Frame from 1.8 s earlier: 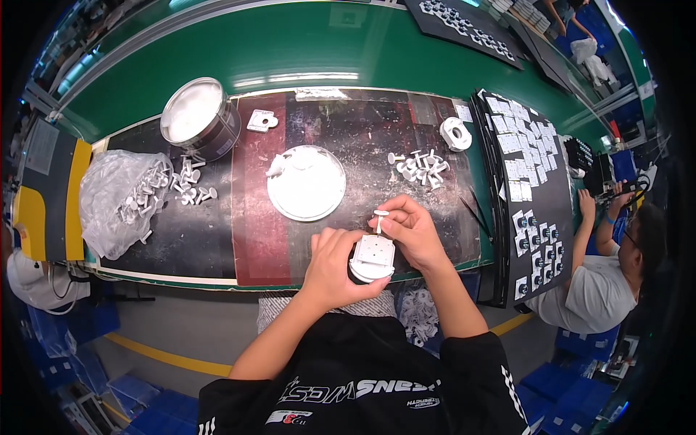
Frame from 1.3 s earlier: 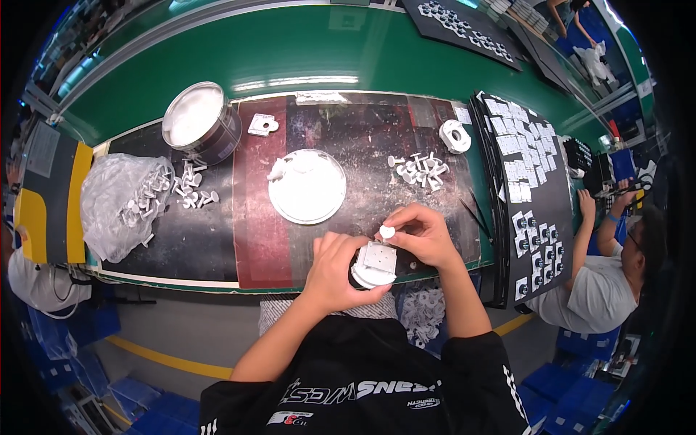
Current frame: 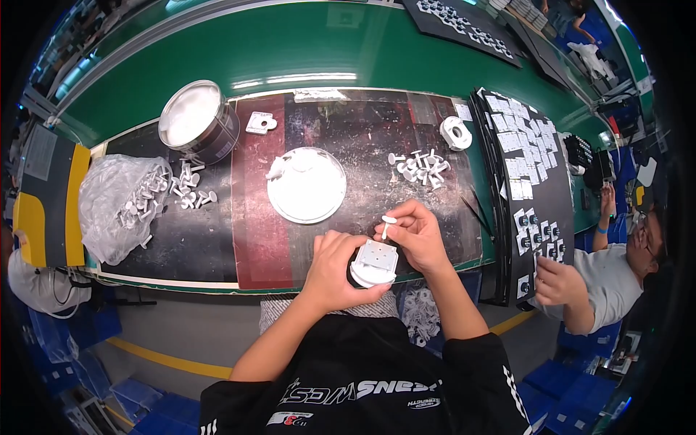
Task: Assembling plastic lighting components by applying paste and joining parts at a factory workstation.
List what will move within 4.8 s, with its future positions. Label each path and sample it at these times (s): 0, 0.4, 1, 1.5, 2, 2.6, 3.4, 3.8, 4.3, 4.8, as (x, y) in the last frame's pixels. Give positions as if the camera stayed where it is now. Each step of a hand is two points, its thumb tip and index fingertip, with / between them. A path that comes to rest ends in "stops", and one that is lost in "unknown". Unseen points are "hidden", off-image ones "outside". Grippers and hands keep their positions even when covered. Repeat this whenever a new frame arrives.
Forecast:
white round housing with square board: (374, 265) (372, 265) (383, 270) (363, 93) (336, 53) (278, 45) stops
white flat-headed plastic pin: (387, 223) (380, 238) (390, 245) (363, 72) (333, 40) (278, 30) stops
white round plastic housing: (456, 133) (456, 133) (456, 133) (456, 133) (456, 133) (456, 133) (456, 133) (456, 133) (451, 132) (430, 212)
handful of white plastic pins: (151, 188) (151, 188) (151, 188) (151, 188) (151, 188) (151, 188) (178, 183) (189, 181) (191, 184) (192, 192)
left hand: (381, 288)/(369, 244) (380, 290)/(368, 242) (381, 289)/(370, 242) (362, 126)/(339, 83) (345, 80)/(320, 45) (149, 218)/(138, 203) (174, 193)/(170, 177) (190, 196)/(182, 177) (193, 199)/(185, 184) (303, 259)/(292, 238)
right hand: (387, 230)/(387, 217) (390, 240)/(386, 234) (390, 240)/(380, 234) (393, 225)/(385, 209) (388, 224)/(379, 214) (399, 222)/(393, 215) (396, 228)/(390, 223) (391, 231)/(385, 223) (443, 143)/(463, 115) (461, 212)/(424, 176)

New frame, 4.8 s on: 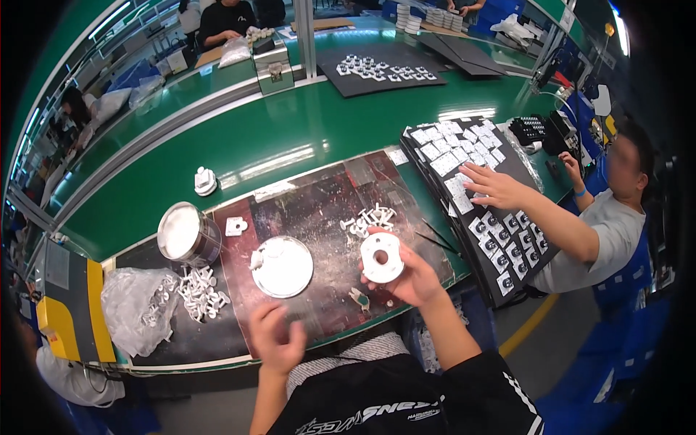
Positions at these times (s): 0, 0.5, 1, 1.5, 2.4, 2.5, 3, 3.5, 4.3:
white round plastic housing: (381, 258) (358, 303) (351, 298) stops
square white circuit board with black lens: (506, 284) (506, 284) (505, 286) (398, 318) (391, 284) (384, 281) (356, 297) stops
left hand: (296, 323)/(281, 308) (366, 314)/(348, 284) (362, 315)/(344, 275) (383, 320)/(385, 323) (380, 310)/(348, 277) (377, 308)/(348, 275) (370, 309)/(344, 274) stops
right hand: (402, 250)/(371, 230) (392, 302)/(390, 276) (500, 293)/(514, 275) (404, 326)/(404, 301) (394, 301)/(396, 277) (388, 294)/(388, 273) (371, 307)/(362, 292) (368, 307)/(358, 295) (370, 306)/(357, 296)

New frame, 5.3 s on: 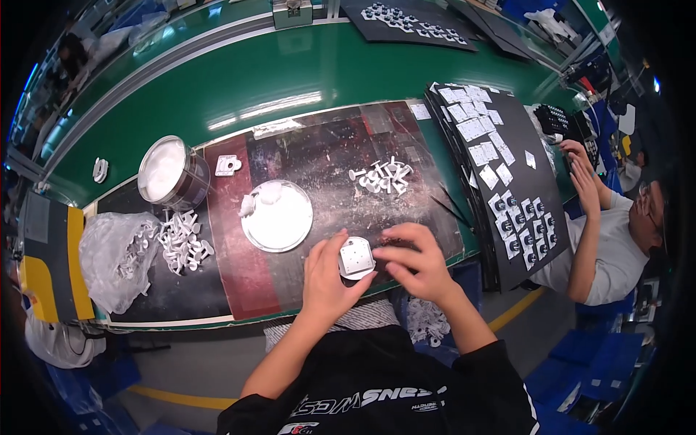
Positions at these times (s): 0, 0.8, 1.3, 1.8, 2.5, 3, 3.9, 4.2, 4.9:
white flat-headed plastic pin: hidden hidden (375, 182) (386, 217) (279, 191) (277, 187) (283, 184) (325, 195) (377, 211)
right hand: (389, 266)/(378, 253) (373, 271)/(363, 255) (387, 191)/(383, 181) (394, 221)/(398, 215) (289, 194)/(286, 187) (283, 187)/(282, 182) (296, 187)/(293, 180) (331, 204)/(325, 177) (376, 222)/(376, 203)

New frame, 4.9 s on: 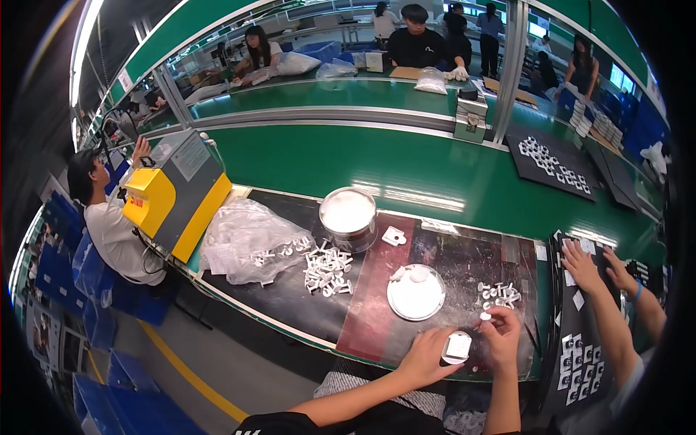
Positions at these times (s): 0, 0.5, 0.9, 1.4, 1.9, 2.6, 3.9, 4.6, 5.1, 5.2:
white round plastic housing: (457, 348) (456, 345) (456, 349) (456, 349) (454, 352) (453, 355) (454, 355) (467, 261) (452, 193) (452, 193)
square white circuit board with black lens: (458, 346) (460, 339) (460, 340) (460, 341) (459, 346) (458, 349) (460, 349) (470, 257) (454, 190) (453, 189)
white flat-headed plastic pin: (485, 318) (477, 318) (466, 322) (466, 323) (465, 327) (466, 332) (461, 342) (467, 242) (453, 183) (453, 182)
left hand: (458, 364)/(455, 327) (455, 367)/(448, 327) (455, 370)/(443, 324) (454, 371)/(442, 324) (451, 374)/(441, 327) (447, 380)/(440, 330) (445, 382)/(442, 333) (470, 282)/(452, 237) (459, 207)/(444, 175) (458, 209)/(442, 172)
right hand: (481, 325)/(487, 312) (474, 323)/(477, 312) (466, 325)/(468, 318) (464, 327)/(467, 320) (463, 332)/(468, 324) (463, 337)/(468, 329) (467, 346)/(462, 340) (476, 333)/(474, 319) (465, 333)/(461, 323) (466, 334)/(462, 323)

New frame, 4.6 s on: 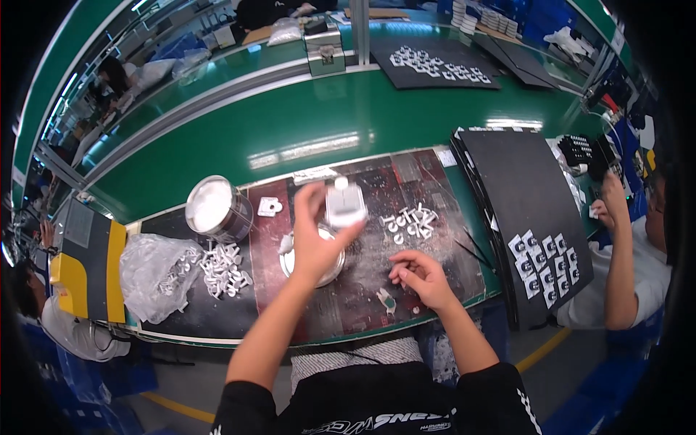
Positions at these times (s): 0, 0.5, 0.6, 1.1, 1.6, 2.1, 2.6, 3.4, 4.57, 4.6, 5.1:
white round plastic housing: (345, 207) (323, 134) (322, 134) (284, 153) stops
square white circuit board with black lens: (345, 201) (323, 131) (322, 131) (282, 143) (282, 143) (282, 143) (282, 143) hidden hidden hidden hidden
white flat-headed plastic pin: (341, 184) (322, 123) (321, 123) (305, 125) (305, 125) hidden hidden hidden hidden hidden hidden
left hand: (363, 225)/(324, 184) (337, 145)/(310, 120) (337, 147)/(306, 117) (275, 266)/(272, 260) (189, 272)/(180, 263) (231, 282)/(218, 265) (220, 286)/(215, 277) (384, 322)/(405, 307) (410, 338)/(427, 325) stops
right hand: (401, 273)/(392, 259) (390, 277)/(381, 268) (392, 277)/(383, 267) (398, 275)/(390, 266) (405, 271)/(400, 261) (391, 276)/(383, 267) (427, 351)/(424, 349) (418, 327)/(438, 319) (344, 265)/(348, 246) (344, 265)/(348, 246) (350, 254)/(355, 236)

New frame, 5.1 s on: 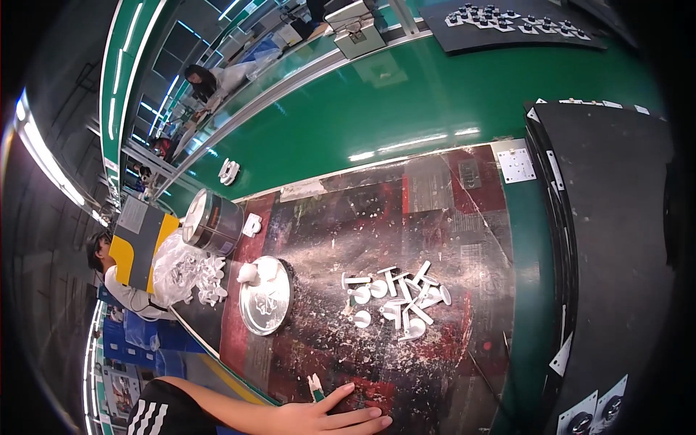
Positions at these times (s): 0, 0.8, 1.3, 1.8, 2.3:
right hand: (416, 280)/(426, 260) (410, 297)/(417, 281) (404, 281)/(411, 265) (397, 259)/(403, 246) (402, 267)/(407, 255)

